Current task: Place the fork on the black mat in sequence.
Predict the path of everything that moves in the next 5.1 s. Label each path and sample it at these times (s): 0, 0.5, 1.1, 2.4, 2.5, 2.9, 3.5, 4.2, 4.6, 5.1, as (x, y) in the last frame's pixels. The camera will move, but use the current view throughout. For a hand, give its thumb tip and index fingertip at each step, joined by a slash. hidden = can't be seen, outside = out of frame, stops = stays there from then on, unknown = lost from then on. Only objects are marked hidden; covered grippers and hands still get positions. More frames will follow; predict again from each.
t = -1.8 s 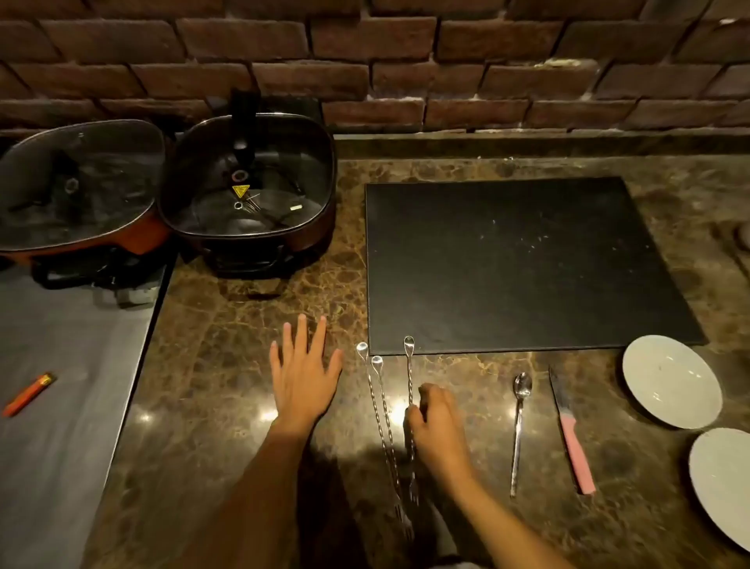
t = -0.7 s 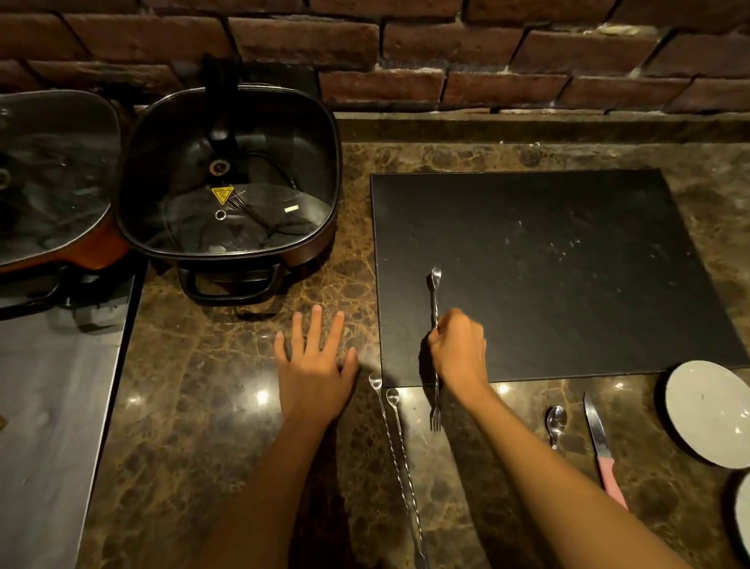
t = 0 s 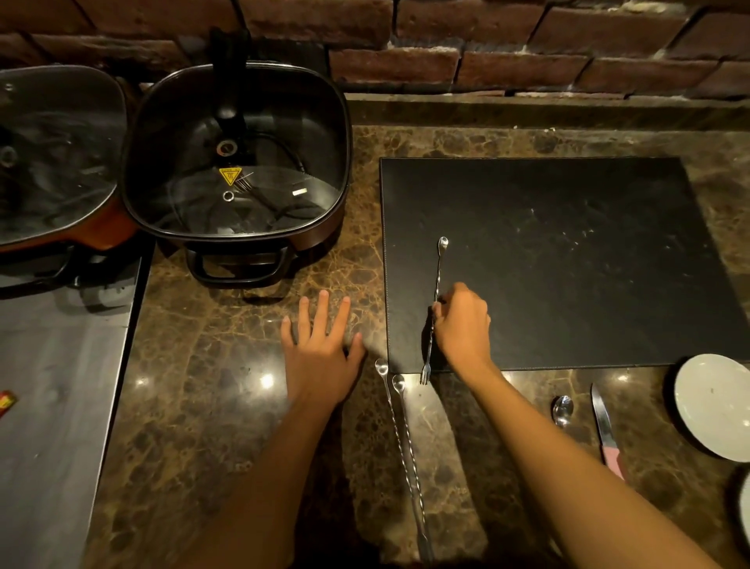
long twisted metal fork with spoon end: (414, 462) (414, 462) (421, 471) (422, 314) stops
long twisted metal fork with spoon end: (402, 452) (402, 452) (402, 452) (402, 452) (402, 452) (402, 452) (404, 454) (407, 303) stops
left hand: (352, 330)/(339, 299) (353, 335)/(339, 299) (350, 332)/(338, 300) (352, 332)/(338, 300) (352, 333)/(338, 300) (352, 332)/(338, 300) (350, 333)/(337, 300) (352, 334)/(339, 301) (351, 334)/(339, 301) (396, 355)/(382, 315)
right hand: (441, 302)/(446, 303) (426, 458)/(421, 462) (432, 463)/(421, 469) (425, 296)/(426, 301) (427, 297)/(427, 304) (398, 376)/(399, 379) (416, 461)/(408, 468) (408, 296)/(413, 297) (411, 300)/(414, 304) (557, 418)/(556, 422)

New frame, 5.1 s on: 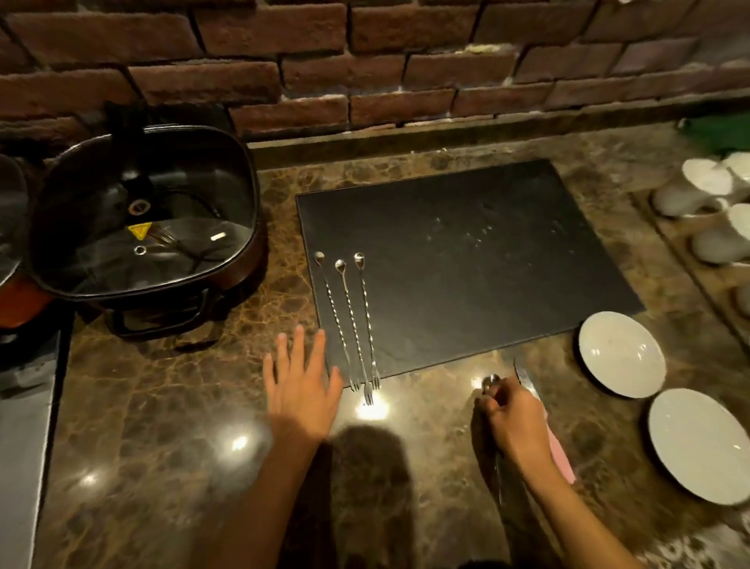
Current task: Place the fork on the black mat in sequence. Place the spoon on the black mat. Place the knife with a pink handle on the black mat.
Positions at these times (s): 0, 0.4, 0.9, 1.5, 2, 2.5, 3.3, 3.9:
metal spoon: (496, 434) (509, 434) (467, 361) (421, 314) stops
knife with pink handle: (547, 425) (547, 425) (547, 425) (547, 425) (547, 425) (543, 418) (474, 300) (474, 295)
left hand: (334, 369)/(317, 336) (446, 445)/(450, 406) (450, 444)/(448, 406) (446, 444)/(452, 402) (461, 436)/(464, 401) (500, 420)/(499, 378) (499, 417)/(495, 393) (503, 419)/(503, 387)
right hand: (488, 395)/(488, 398) (501, 417)/(501, 416) (463, 349)/(463, 351) (417, 301)/(421, 301) (554, 389)/(554, 391) (544, 416)/(544, 423) (474, 293)/(481, 294) (575, 320)/(573, 327)

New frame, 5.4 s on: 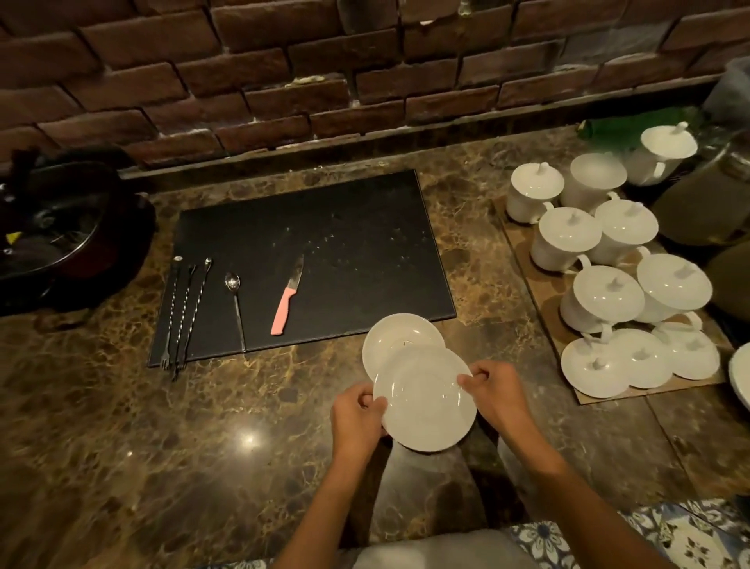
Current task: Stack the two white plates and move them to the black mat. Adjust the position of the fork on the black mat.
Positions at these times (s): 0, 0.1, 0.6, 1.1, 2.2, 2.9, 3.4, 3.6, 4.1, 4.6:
white plate: (424, 398) (415, 374) (404, 354) (404, 351) (407, 285) stops
left hand: (381, 400)/(387, 396) (374, 375)/(379, 369) (364, 361)/(374, 350) (365, 354)/(376, 345) (353, 295)/(352, 292) (126, 352)/(115, 330) (142, 321)/(139, 300) stops
right hand: (459, 379)/(474, 391) (449, 355)/(467, 367) (434, 338)/(438, 343) (435, 330)/(432, 338) (441, 264)/(435, 277) (243, 352)/(230, 353) (162, 300)/(162, 303) (162, 300)/(162, 305) (168, 301)/(168, 304) (168, 298)/(165, 303)

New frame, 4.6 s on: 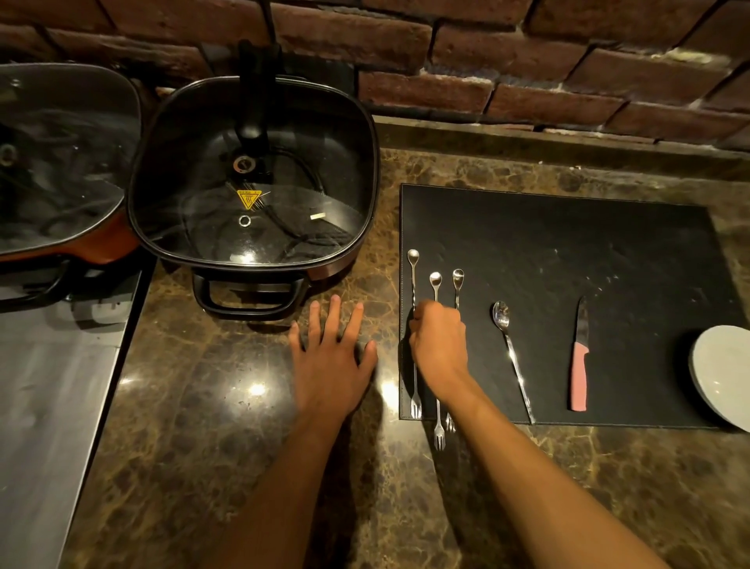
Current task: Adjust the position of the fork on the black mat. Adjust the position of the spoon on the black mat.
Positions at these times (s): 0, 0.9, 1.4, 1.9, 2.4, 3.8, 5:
long twisted metal fork with spoon end: (455, 347) (455, 347) (455, 347) (455, 347) (455, 349) (454, 331) (454, 331)
long twisted metal fork with spoon end: (437, 359) (437, 359) (433, 339) (433, 333) stops
metal spoon: (514, 360) (514, 360) (514, 360) (514, 360) (514, 360) (514, 357) (507, 340)
right hand: (426, 325)/(420, 331) (448, 349)/(444, 356) (447, 331)/(438, 331) (445, 323)/(437, 322) (458, 330)/(464, 332) (512, 347)/(518, 346) (537, 334)/(533, 344)

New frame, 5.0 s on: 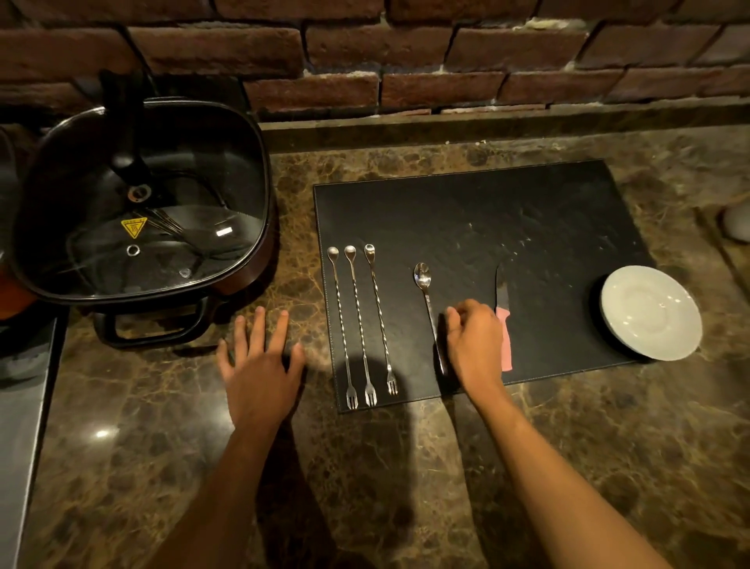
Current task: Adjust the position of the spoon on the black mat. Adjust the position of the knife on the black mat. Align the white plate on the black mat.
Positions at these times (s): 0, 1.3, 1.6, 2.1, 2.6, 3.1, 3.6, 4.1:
white plate: (650, 312) (650, 312) (650, 312) (650, 312) (650, 312) (646, 314) (604, 286) (592, 285)
left hand: (294, 346)/(279, 317) (495, 482)/(492, 429) (494, 482)/(490, 429) (496, 477)/(491, 425) (603, 351)/(579, 319) (633, 323)/(644, 294) (605, 293)/(608, 268) (585, 293)/(581, 266)
right hand: (454, 307)/(455, 316) (495, 333)/(502, 326) (494, 333)/(501, 324) (504, 339)/(514, 331) (719, 315)/(706, 301) (699, 311)/(694, 290) (646, 281)/(641, 262) (635, 280)/(630, 261)

